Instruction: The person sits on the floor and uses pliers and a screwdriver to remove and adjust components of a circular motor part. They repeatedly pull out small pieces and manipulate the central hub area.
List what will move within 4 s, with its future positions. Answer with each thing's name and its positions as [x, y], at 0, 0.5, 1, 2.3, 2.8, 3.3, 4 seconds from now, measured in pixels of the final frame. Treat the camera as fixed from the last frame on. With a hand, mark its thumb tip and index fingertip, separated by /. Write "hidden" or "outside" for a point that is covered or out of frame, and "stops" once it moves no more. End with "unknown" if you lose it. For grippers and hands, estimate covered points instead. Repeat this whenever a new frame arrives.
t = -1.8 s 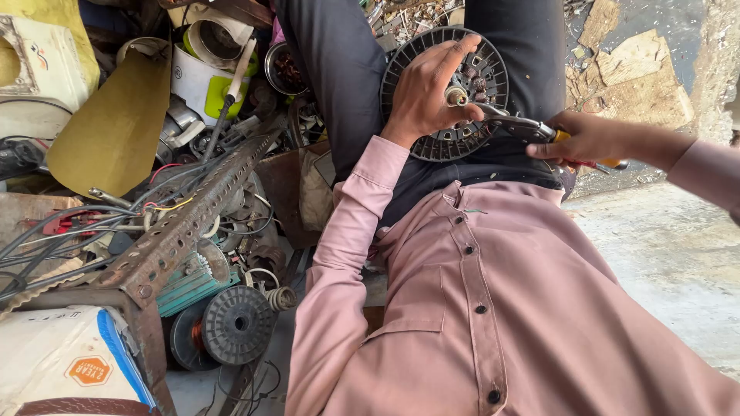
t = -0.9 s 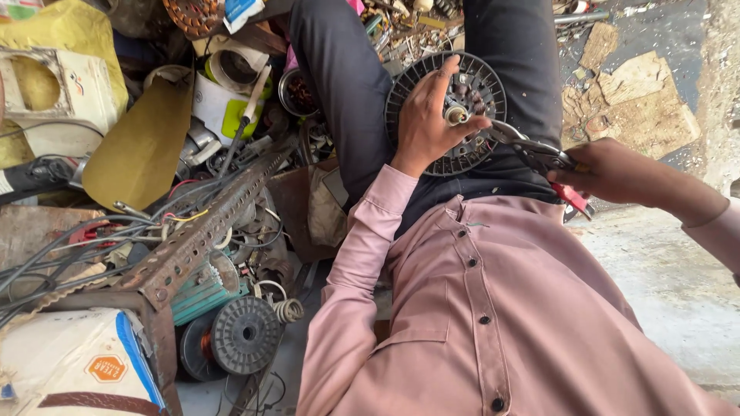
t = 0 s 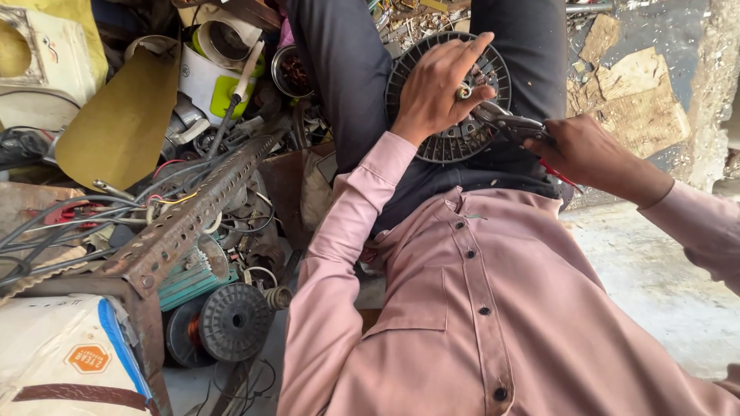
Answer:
pliers with yellow and red handles: [535, 131] [549, 146] [537, 157] [550, 160] [548, 148] [543, 146] [538, 158]
left hand: [493, 95]/[487, 34] [486, 120]/[488, 42] [488, 130]/[484, 53] [494, 119]/[467, 42] [488, 126]/[493, 46] [494, 119]/[480, 58] [487, 128]/[479, 61]
right hand: [528, 144]/[554, 153] [556, 172]/[547, 166] [526, 172]/[554, 175] [549, 183]/[578, 193] [537, 168]/[565, 180] [530, 162]/[546, 156] [532, 178]/[551, 183]

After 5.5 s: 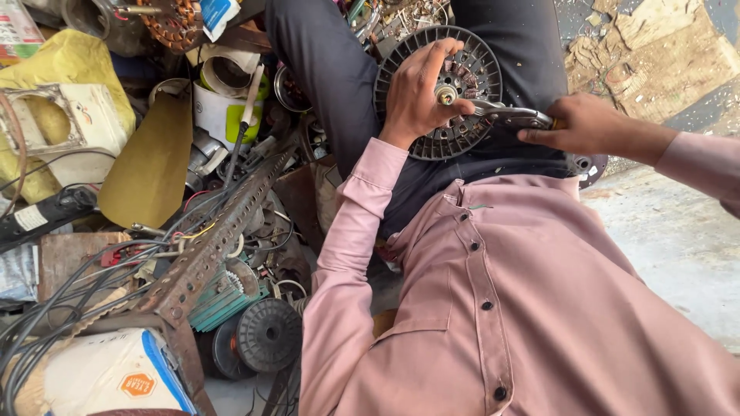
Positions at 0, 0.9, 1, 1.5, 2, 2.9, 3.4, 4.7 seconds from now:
pliers with yellow and red handles: [543, 120] [535, 123] [532, 123] [534, 121] [542, 126] [546, 140] [544, 125] [545, 137]
left hand: [474, 110]/[457, 46] [464, 107]/[454, 35] [462, 107]/[453, 45] [466, 103]/[449, 46] [478, 111]/[454, 36] [472, 105]/[421, 34] [462, 118]/[454, 27] [477, 133]/[462, 50]
right hand: [524, 143]/[559, 144] [522, 135]/[550, 139] [527, 143]/[554, 148] [547, 144]/[540, 128] [534, 150]/[547, 148] [539, 163]/[565, 154] [534, 148]/[564, 149] [538, 170]/[561, 156]

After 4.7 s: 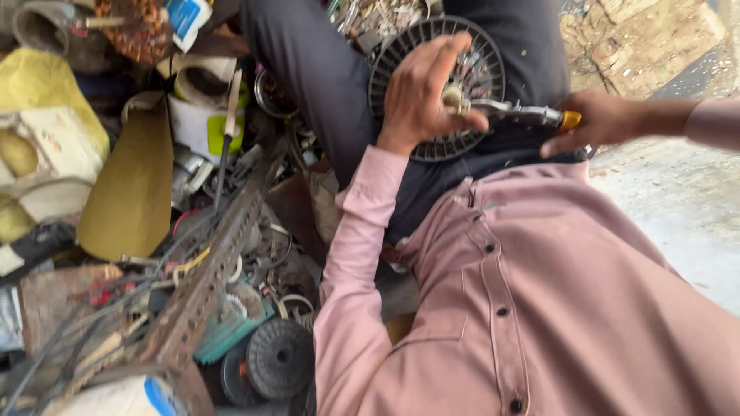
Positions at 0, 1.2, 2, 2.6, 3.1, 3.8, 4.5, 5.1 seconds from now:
pliers with yellow and red handles: [548, 118] [542, 115] [539, 111] [565, 113] [546, 103] [552, 109] [538, 116] [563, 126]
left hand: [487, 127]/[463, 36] [483, 115]/[465, 43] [478, 109]/[456, 36] [475, 102]/[407, 32] [478, 105]/[461, 21] [474, 112]/[457, 32] [479, 124]/[463, 42] [481, 109]/[438, 37]
right hand: [544, 153]/[565, 136] [545, 137]/[564, 133] [529, 136]/[556, 134] [556, 139]/[588, 143] [540, 129]/[569, 130] [564, 144]/[561, 129] [541, 136]/[558, 128] [567, 156]/[583, 138]

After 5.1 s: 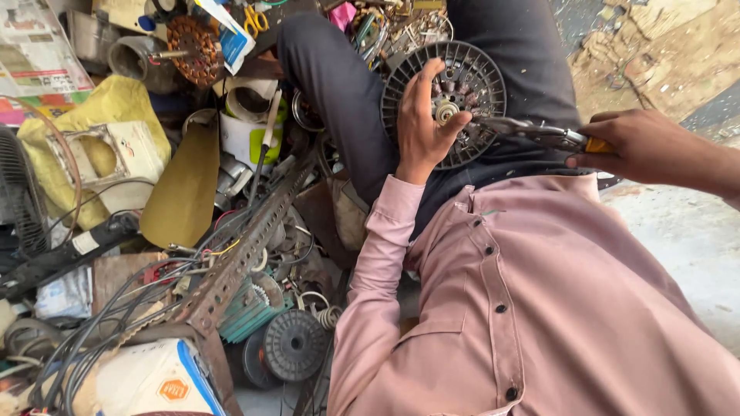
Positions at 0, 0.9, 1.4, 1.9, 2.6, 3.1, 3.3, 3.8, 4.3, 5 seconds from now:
round black slotted motor stator: [444, 105] [440, 109] [429, 116] [427, 113] [430, 113] [437, 120] [433, 114] [434, 107] [433, 111] [440, 105]
pliers with yellow and red handles: [567, 140] [542, 124] [555, 132] [563, 125] [554, 134] [559, 137] [555, 133] [549, 129] [558, 129] [561, 132]
left hand: [467, 119]/[436, 61] [458, 127]/[456, 66] [451, 130]/[451, 69] [453, 130]/[452, 71] [474, 131]/[456, 68] [463, 117]/[458, 70] [460, 120]/[453, 68] [457, 123]/[454, 65] [464, 128]/[457, 72] [470, 123]/[458, 68]
right hand: [570, 168]/[590, 152] [537, 148]/[573, 147] [573, 153]/[571, 146] [565, 154]/[582, 152] [530, 158]/[564, 149] [551, 159]/[569, 144] [567, 162]/[587, 142] [550, 154]/[578, 153] [557, 157]/[567, 149] [543, 158]/[582, 154]

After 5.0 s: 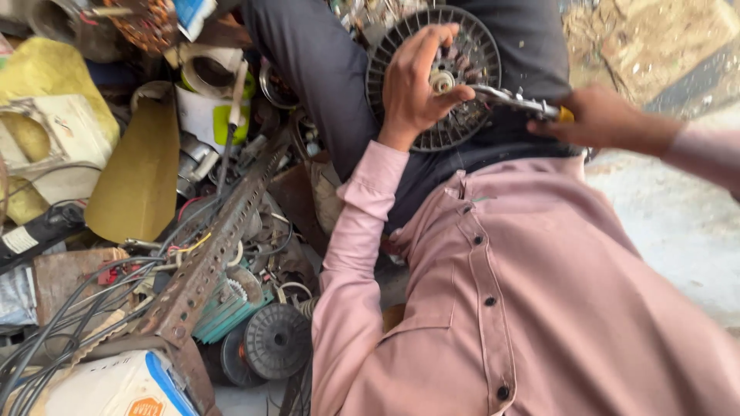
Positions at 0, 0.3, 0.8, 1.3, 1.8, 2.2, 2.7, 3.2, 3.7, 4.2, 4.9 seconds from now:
round black slotted motor stator: [435, 79] [427, 81] [424, 81] [423, 81] [425, 83] [424, 85] [430, 96] [418, 102] [426, 104] [440, 80] [436, 77]
pliers with yellow and red handles: [546, 111] [558, 125] [554, 111] [568, 107] [545, 116] [533, 103] [559, 94] [545, 92] [550, 93] [556, 104] [558, 103]
left hand: [471, 100]/[453, 36] [466, 94]/[422, 28] [459, 109]/[446, 20] [437, 101]/[438, 21] [447, 84]/[445, 21] [441, 77]/[444, 20] [453, 89]/[446, 8] [454, 102]/[441, 28] [473, 117]/[456, 33] [493, 115]/[474, 15] [475, 104]/[466, 20]
right hand: [528, 137]/[564, 133] [551, 151]/[587, 148] [546, 138]/[584, 139] [554, 132]/[595, 134] [531, 132]/[562, 134] [519, 126]/[548, 127] [564, 126]/[557, 104] [551, 110]/[544, 95] [533, 122]/[562, 112] [539, 131]/[570, 121] [561, 131]/[575, 113]

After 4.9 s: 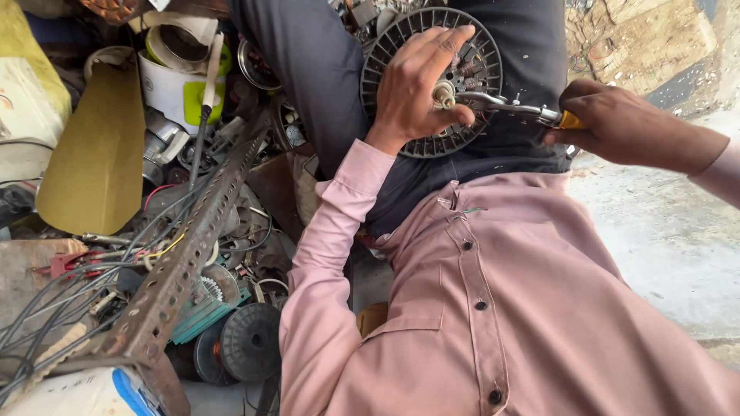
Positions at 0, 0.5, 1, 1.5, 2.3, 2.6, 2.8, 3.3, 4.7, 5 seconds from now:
round black slotted motor stator: [432, 83] [435, 78] [442, 81] [447, 82] [449, 94] [443, 98] [442, 93] [438, 88] [427, 88] [423, 87]
pliers with yellow and red handles: [548, 117] [542, 124] [541, 129] [539, 124] [535, 131] [529, 122] [529, 119] [552, 126] [545, 119] [548, 115]
left hand: [472, 119]/[470, 24] [474, 122]/[465, 32] [477, 120]/[467, 29] [476, 119]/[467, 28] [478, 120]/[466, 30] [475, 121]/[457, 27] [476, 117]/[449, 23] [478, 110]/[434, 25] [453, 128]/[455, 27] [456, 126]/[459, 24]
right hand: [548, 147]/[563, 128] [544, 145]/[547, 144] [530, 151]/[561, 150] [526, 146]/[544, 140] [520, 153]/[550, 155] [522, 140]/[536, 149] [521, 140]/[534, 147] [544, 148]/[565, 153] [553, 152]/[546, 126] [558, 148]/[554, 137]

